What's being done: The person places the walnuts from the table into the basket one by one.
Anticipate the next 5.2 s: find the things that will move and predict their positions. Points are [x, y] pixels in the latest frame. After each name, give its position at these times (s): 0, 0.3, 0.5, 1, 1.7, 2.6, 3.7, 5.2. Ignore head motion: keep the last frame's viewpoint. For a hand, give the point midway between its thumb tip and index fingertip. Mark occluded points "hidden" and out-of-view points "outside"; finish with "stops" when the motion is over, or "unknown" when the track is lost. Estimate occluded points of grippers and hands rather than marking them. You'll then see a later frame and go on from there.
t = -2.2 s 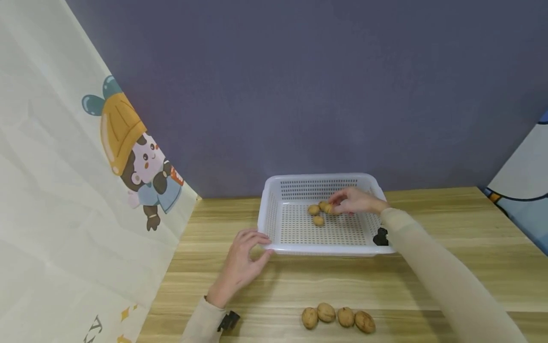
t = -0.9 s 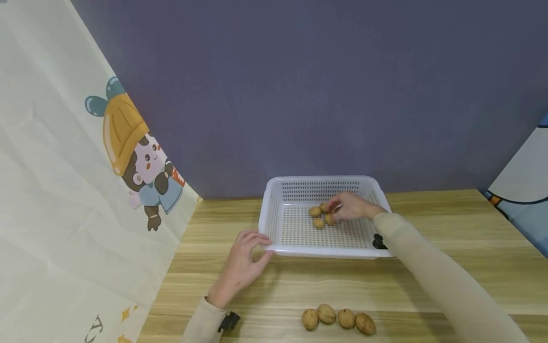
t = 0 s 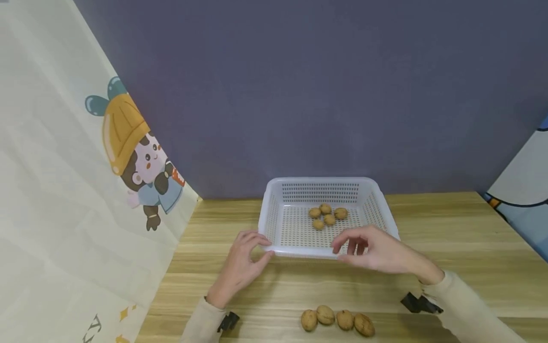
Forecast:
darker brown walnut: [364, 325] [364, 325] [364, 325] [364, 325] [364, 327] [364, 326] [345, 228] [305, 219]
right hand: [339, 257] [348, 291] [355, 298] [360, 310] [365, 324] [370, 329] [347, 228] [306, 220]

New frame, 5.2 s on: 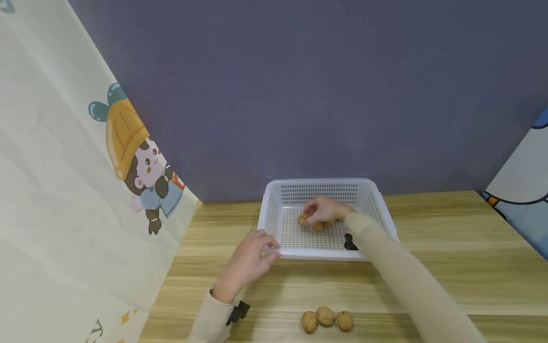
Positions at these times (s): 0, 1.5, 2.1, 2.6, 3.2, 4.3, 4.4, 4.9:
light brown walnut: [344, 321] [344, 321] [344, 321] [344, 321] [344, 321] [347, 321] [347, 320] [347, 305]
right hand: [305, 221] [311, 216] [321, 285] [335, 304] [342, 312] [346, 325] [347, 327] [349, 311]

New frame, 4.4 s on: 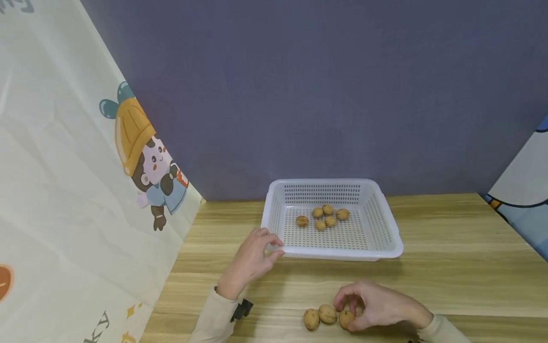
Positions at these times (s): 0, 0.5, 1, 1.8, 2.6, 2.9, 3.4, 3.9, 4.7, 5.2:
light brown walnut: [347, 318] [347, 303] [358, 252] [328, 197] [319, 212] [321, 214] stops
right hand: [347, 324] [349, 309] [360, 254] [330, 198] [323, 212] [323, 214] [324, 214] [323, 202] [322, 259] [322, 300]

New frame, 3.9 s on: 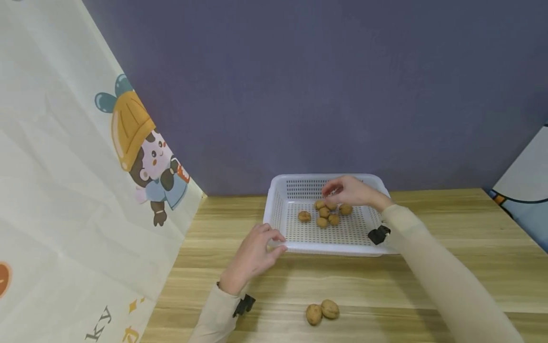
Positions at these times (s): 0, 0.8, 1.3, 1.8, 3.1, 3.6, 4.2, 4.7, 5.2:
light brown walnut: [330, 309] [330, 309] [330, 309] [330, 310] [328, 272] [315, 218] [311, 194] [312, 203] [311, 209]
right hand: [326, 198] [325, 257] [325, 297] [330, 314] [331, 276] [318, 221] [313, 194] [314, 203] [314, 209]

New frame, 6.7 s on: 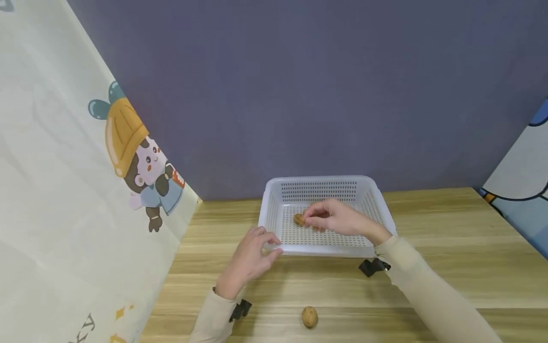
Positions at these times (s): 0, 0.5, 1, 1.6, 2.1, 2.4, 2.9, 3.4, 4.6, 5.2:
light brown walnut: [309, 317] [309, 317] [309, 317] [308, 321] [308, 324] [309, 308] [307, 274] [302, 227] [311, 206] [309, 210]
right hand: [307, 225] [312, 281] [313, 314] [312, 326] [311, 327] [314, 312] [311, 278] [307, 230] [314, 206] [313, 211]

